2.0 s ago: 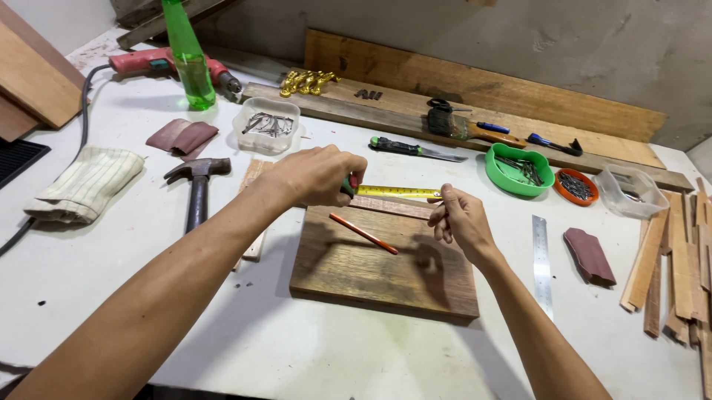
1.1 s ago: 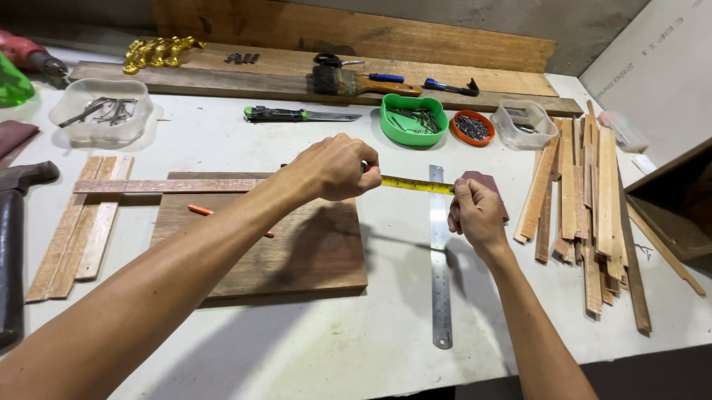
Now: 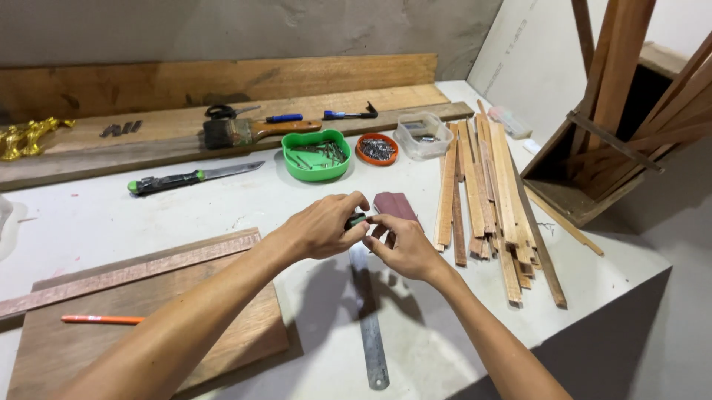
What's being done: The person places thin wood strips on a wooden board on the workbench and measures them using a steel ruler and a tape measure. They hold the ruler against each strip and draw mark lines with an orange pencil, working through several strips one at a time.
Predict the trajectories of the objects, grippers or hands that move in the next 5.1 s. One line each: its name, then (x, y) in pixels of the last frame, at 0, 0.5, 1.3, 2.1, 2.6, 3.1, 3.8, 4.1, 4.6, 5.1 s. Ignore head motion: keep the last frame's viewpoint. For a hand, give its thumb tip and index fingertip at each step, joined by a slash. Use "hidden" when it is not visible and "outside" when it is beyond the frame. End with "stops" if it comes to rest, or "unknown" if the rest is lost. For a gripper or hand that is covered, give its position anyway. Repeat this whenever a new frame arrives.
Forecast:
tape measure with yellow blade: (355, 221) (388, 178) (379, 171) stops
steel ruler: (365, 293) (365, 293) (365, 293) (369, 284) (362, 279) (223, 281) (30, 381) (34, 395) (41, 373) (46, 366)
orange pencil: (109, 320) (109, 320) (109, 320) (109, 320) (109, 320) (109, 320) (104, 301) (107, 243) (94, 230) (89, 245)
left hand: (364, 224)/(359, 208) (397, 185)/(393, 168) (367, 208)/(358, 208) (365, 276)/(352, 262) (344, 250)/(331, 235) (196, 213)/(196, 202) (10, 296)/(19, 270) (29, 296)/(35, 274) (23, 296)/(25, 273) (30, 297)/(28, 277)
right hand: (365, 242)/(369, 220) (400, 194)/(404, 168) (391, 215)/(391, 211) (367, 244)/(371, 258) (358, 251)/(359, 240) (215, 244)/(218, 228) (144, 302)/(159, 295) (140, 271)/(139, 260) (75, 255)/(86, 251) (72, 273)/(81, 269)

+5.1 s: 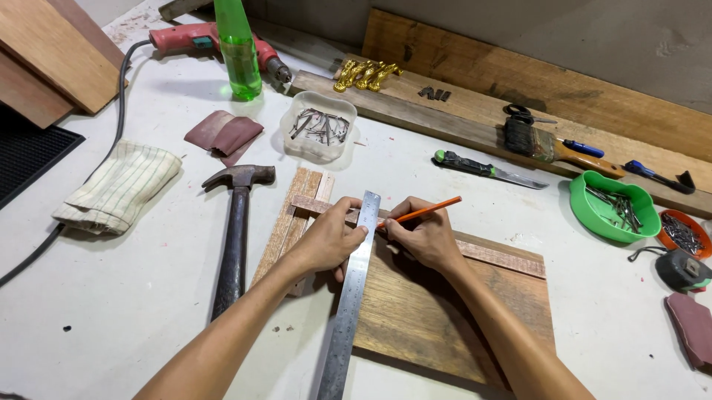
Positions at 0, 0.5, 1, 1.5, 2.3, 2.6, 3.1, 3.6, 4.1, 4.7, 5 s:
steel ruler: (352, 292) (351, 296) (351, 296) (351, 298) (353, 299) (353, 299) (351, 299) (350, 301) (350, 300) (333, 294) (362, 309)
orange pencil: (421, 212) (421, 210) (419, 214) (423, 215) (418, 219) (419, 218) (417, 214) (418, 220) (416, 220) (440, 207) (450, 197)
left hand: (364, 230)/(355, 207) (365, 231)/(358, 210) (365, 233)/(355, 209) (365, 233)/(357, 211) (369, 234)/(358, 212) (367, 235)/(358, 212) (367, 235)/(360, 215) (367, 236)/(359, 215) (368, 236)/(358, 214) (347, 224)/(343, 203) (385, 238)/(380, 217)
right hand: (387, 223)/(390, 222) (386, 218)/(390, 219) (386, 225)/(389, 224) (389, 219)/(393, 221) (388, 216)/(396, 229) (389, 211)/(396, 226) (386, 212)/(393, 227) (385, 214)/(395, 229) (384, 218)/(394, 233) (410, 195)/(398, 204) (418, 220)/(413, 222)

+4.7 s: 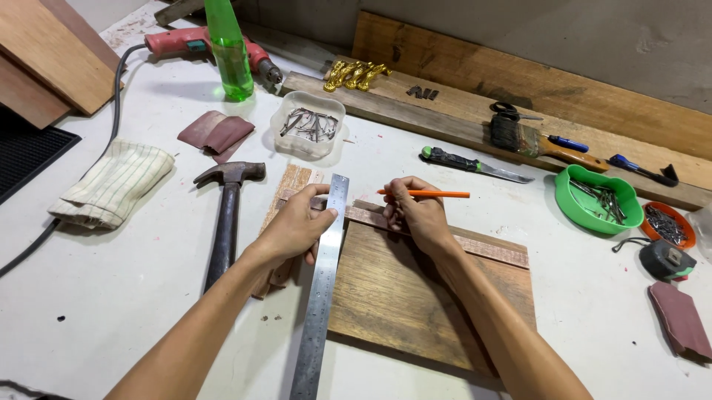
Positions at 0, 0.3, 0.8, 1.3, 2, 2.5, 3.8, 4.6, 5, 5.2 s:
steel ruler: (323, 280) (352, 294) (408, 317) (439, 323) (444, 336) (454, 336) (458, 331) (458, 333) (422, 336) (384, 336)
orange pencil: (424, 193) (431, 182) (523, 239) (534, 241) (555, 240) (524, 232) (518, 233) (525, 232) (521, 236) (522, 228)
left hand: (335, 211)/(332, 192) (371, 223)/(367, 205) (434, 259)/(428, 222) (458, 264)/(454, 219) (469, 263)/(461, 227) (475, 259)/(464, 236) (474, 256)/(462, 233) (473, 258)/(462, 234) (443, 247)/(429, 217) (419, 238)/(410, 207)
right hand: (396, 183)/(386, 193) (404, 207)/(400, 210) (493, 256)/(486, 252) (507, 251)/(500, 244) (528, 248)/(522, 241) (498, 237)/(493, 237) (491, 235)/(488, 236) (498, 236)/(495, 239) (494, 239)/(488, 231) (493, 234)/(485, 224)

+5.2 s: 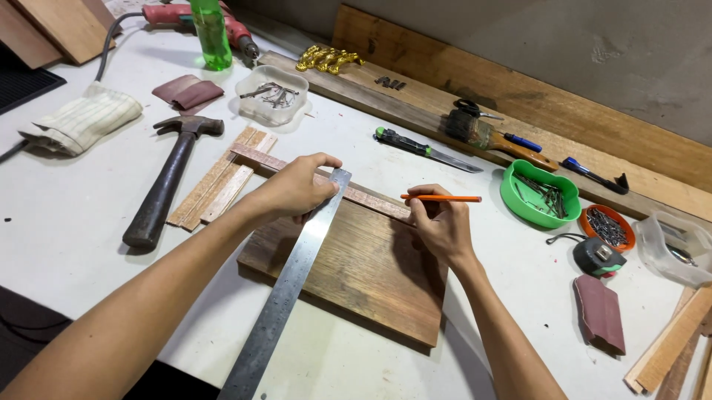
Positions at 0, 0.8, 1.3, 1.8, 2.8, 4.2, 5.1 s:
steel ruler: (293, 278) (320, 244) (298, 228) (285, 236) (347, 201) (358, 182) (356, 181)
orange pencil: (442, 198) (419, 175) (411, 173) (410, 191) (491, 237) (453, 218) (466, 221)
left hand: (335, 190)/(336, 165) (342, 189)/(341, 175) (316, 166)/(318, 154) (311, 172)/(316, 150) (387, 203)/(391, 199) (399, 199)/(391, 196) (399, 194)/(392, 192)
right hand: (414, 201)/(411, 192) (391, 177)/(389, 179) (384, 177)/(383, 181) (384, 178)/(380, 174) (462, 216)/(461, 229) (422, 201)/(428, 214) (444, 192)/(444, 203)

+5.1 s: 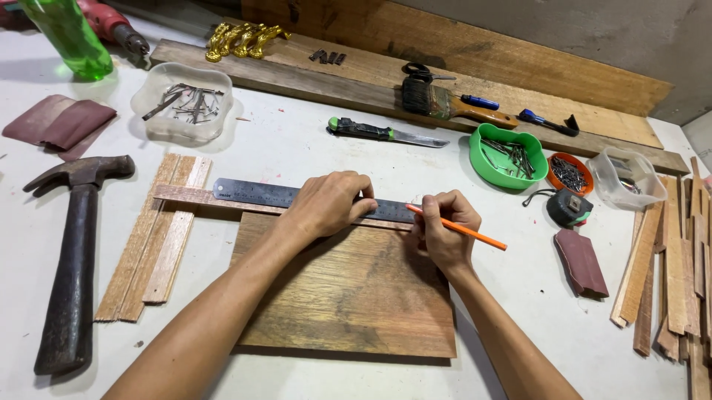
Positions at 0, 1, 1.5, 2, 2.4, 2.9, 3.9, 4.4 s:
steel ruler: (320, 201) (269, 200) (267, 200) (258, 196) (256, 195) (256, 196) (177, 194) (191, 194)
orange pencil: (457, 227) (440, 199) (412, 211) (376, 205) (375, 209) (377, 199) (387, 189) (379, 192)
left hand: (375, 207)/(365, 204) (317, 207)/(312, 202) (318, 207)/(316, 202) (315, 204)/(314, 199) (317, 203)/(313, 199) (317, 204)/(314, 201) (236, 201)/(235, 193) (245, 200)/(243, 193)
right hand: (427, 198)/(428, 209) (405, 208)/(401, 206) (375, 219)/(371, 214) (344, 214)/(339, 212) (342, 216)/(339, 213) (343, 209)/(342, 208) (351, 193)/(349, 194) (343, 197)/(342, 195)

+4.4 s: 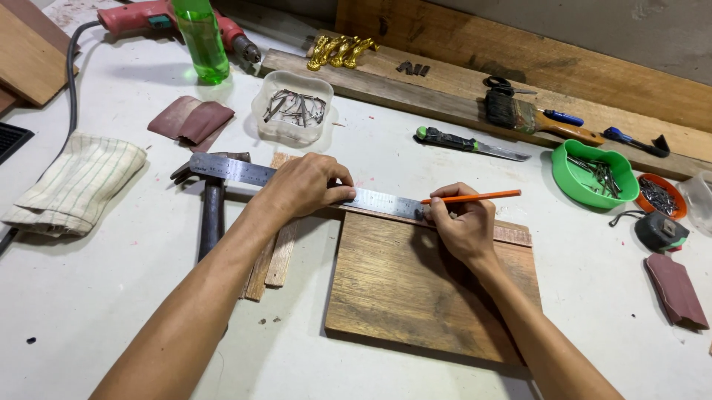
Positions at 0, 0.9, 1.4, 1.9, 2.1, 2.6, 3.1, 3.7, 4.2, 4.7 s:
steel ruler: (307, 187) (302, 185) (262, 186) (315, 201) (335, 202) (345, 195) (348, 195) (342, 192) (338, 192) (328, 185)
orange pencil: (472, 197) (426, 200) (419, 207) (489, 232) (505, 242) (503, 241) (499, 236) (449, 201) (445, 213) (471, 207)
thin pinkish wood strip: (398, 216) (398, 216) (399, 214) (464, 231) (480, 234) (489, 234) (495, 237) stops
left hand: (353, 196)/(348, 189) (351, 196)/(347, 190) (314, 190)/(309, 185) (366, 207)/(360, 201) (384, 209)/(379, 203) (388, 203)/(383, 199) (387, 202)/(388, 197) (387, 203)/(386, 198) (388, 202)/(388, 199) (376, 194)/(372, 190)
right hand: (436, 199)/(433, 197) (390, 202)/(383, 195) (398, 214)/(391, 189) (469, 240)/(461, 218) (484, 246)/(472, 230) (479, 246)/(471, 230) (483, 220)/(467, 204) (412, 212)/(408, 209) (411, 217)/(405, 216) (427, 209)/(420, 206)

